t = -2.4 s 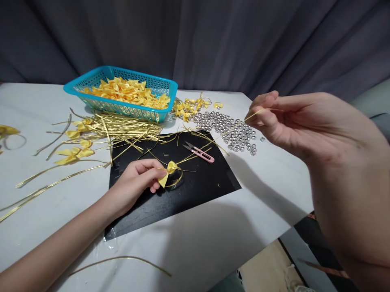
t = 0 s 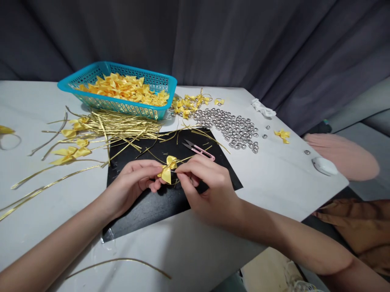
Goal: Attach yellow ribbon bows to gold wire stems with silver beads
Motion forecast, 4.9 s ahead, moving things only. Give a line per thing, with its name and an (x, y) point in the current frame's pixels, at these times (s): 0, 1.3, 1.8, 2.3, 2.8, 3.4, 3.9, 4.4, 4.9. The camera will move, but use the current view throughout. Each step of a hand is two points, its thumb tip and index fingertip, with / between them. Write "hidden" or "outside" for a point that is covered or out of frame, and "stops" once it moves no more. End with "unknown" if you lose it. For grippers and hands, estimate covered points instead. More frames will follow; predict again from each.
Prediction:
left hand: (167, 170)/(168, 173) (167, 169)/(166, 175) (168, 170)/(166, 178) (166, 173)/(162, 181) (171, 173)/(166, 180) (167, 170)/(165, 180) (166, 173)/(161, 184) stops
right hand: (185, 173)/(176, 181) (182, 172)/(175, 177) (180, 175)/(173, 180) (179, 175)/(172, 183) (179, 175)/(171, 182) (179, 176)/(172, 183) (176, 177)/(170, 183) (172, 179)/(167, 184) (169, 178)/(165, 182)

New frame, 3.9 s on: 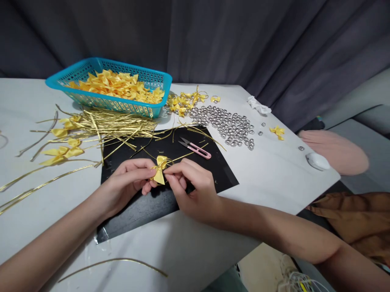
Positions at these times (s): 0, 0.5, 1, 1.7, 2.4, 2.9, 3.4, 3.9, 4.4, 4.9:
yellow ribbon bow with gold wire: (160, 169) (160, 171) (159, 170) (161, 174) (161, 182) (159, 171) (161, 169) stops
needle with yellow thread: (165, 172) (164, 173) hidden hidden hidden (160, 144) (175, 130) (185, 125) hidden hidden
right hand: (171, 174)/(165, 181) (167, 177)/(162, 183) (164, 176)/(160, 180) (168, 177)/(160, 185) (153, 173)/(154, 175) (155, 138)/(158, 144) (168, 102)/(167, 120) unknown

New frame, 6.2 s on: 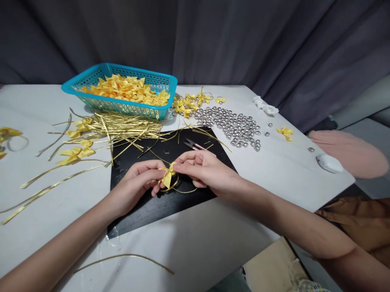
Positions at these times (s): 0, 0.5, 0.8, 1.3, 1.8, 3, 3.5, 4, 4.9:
yellow ribbon bow with gold wire: (169, 173) (169, 172) (171, 172) (172, 173) (172, 174) (170, 163) (172, 161) (173, 165) (174, 167)
needle with yellow thread: hidden hidden hidden hidden hidden (197, 160) (212, 145) (184, 158) hidden
left hand: (170, 172)/(165, 183) (168, 171)/(165, 182) (169, 173)/(166, 184) (170, 173)/(166, 187) (171, 176)/(163, 188) (169, 165)/(168, 175) (171, 163)/(174, 170) (172, 168)/(173, 176) (173, 170)/(177, 175)
right hand: (165, 169)/(174, 169) (167, 168)/(180, 172) (169, 175)/(182, 173) (172, 177)/(184, 176) (172, 175)/(183, 175) (201, 161)/(218, 177) (223, 138)/(235, 147) (188, 152)/(179, 158) (172, 171)/(185, 174)

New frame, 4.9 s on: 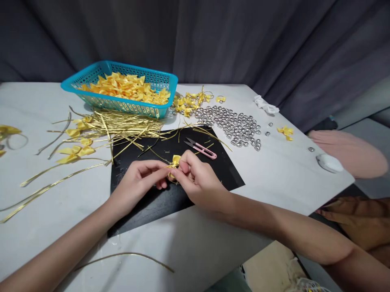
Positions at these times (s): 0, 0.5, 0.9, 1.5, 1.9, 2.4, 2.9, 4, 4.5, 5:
needle with yellow thread: hidden hidden (185, 156) (179, 159) (175, 164) hidden hidden (180, 162) (178, 163) (176, 161)
left hand: (173, 169)/(177, 174) (174, 171)/(174, 178) (170, 163)/(170, 171) (171, 165)/(171, 173) (173, 165)/(172, 175) (173, 164)/(171, 176) (171, 165)/(170, 175) (171, 163)/(169, 173) (173, 165)/(170, 174) (178, 170)/(169, 181)
right hand: (172, 170)/(185, 173) (171, 175)/(183, 177) (183, 157)/(183, 162) (180, 159)/(179, 165) (174, 166)/(179, 174) (172, 168)/(177, 175) (171, 170)/(176, 175) (184, 163)/(184, 167) (182, 166)/(183, 170) (181, 162)/(180, 168)

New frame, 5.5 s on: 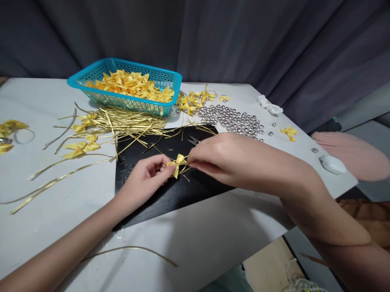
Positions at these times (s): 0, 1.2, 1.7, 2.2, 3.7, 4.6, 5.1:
yellow ribbon bow with gold wire: (179, 164) (179, 180) (181, 173) (177, 166) (178, 165) (175, 160) (179, 178)
needle with yellow thread: (186, 161) hidden (173, 159) (182, 165) hidden (179, 164) hidden
left hand: (179, 167)/(171, 176) (181, 177)/(176, 184) (181, 174)/(175, 184) (176, 167)/(173, 175) (175, 167)/(176, 175) (173, 163)/(172, 170) (181, 176)/(177, 182)
right hand: (198, 163)/(205, 175) (173, 171)/(174, 174) (175, 156)/(176, 157) (191, 168)/(180, 168) (197, 182)/(177, 171) (184, 170)/(181, 172) (173, 166)/(177, 167)

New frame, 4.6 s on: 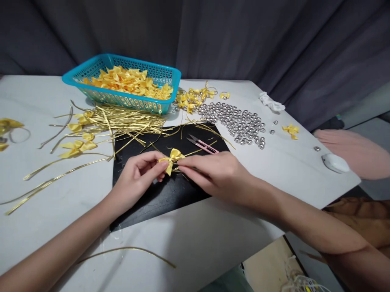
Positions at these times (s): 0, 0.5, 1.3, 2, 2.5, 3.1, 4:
yellow ribbon bow with gold wire: (172, 160) (177, 178) (174, 168) (176, 166) (176, 166) (180, 165) (180, 166)
left hand: (171, 162)/(170, 170) (179, 176)/(175, 182) (179, 171)/(173, 178) (178, 173)/(174, 177) (177, 170)/(173, 177) (182, 173)/(177, 180) (180, 172)/(176, 179)
right hand: (182, 170)/(179, 171) (170, 166)/(175, 167) (182, 167)/(180, 168) (187, 181)/(181, 182) (177, 184)/(175, 179) (182, 181)/(184, 190) (182, 183)/(184, 191)

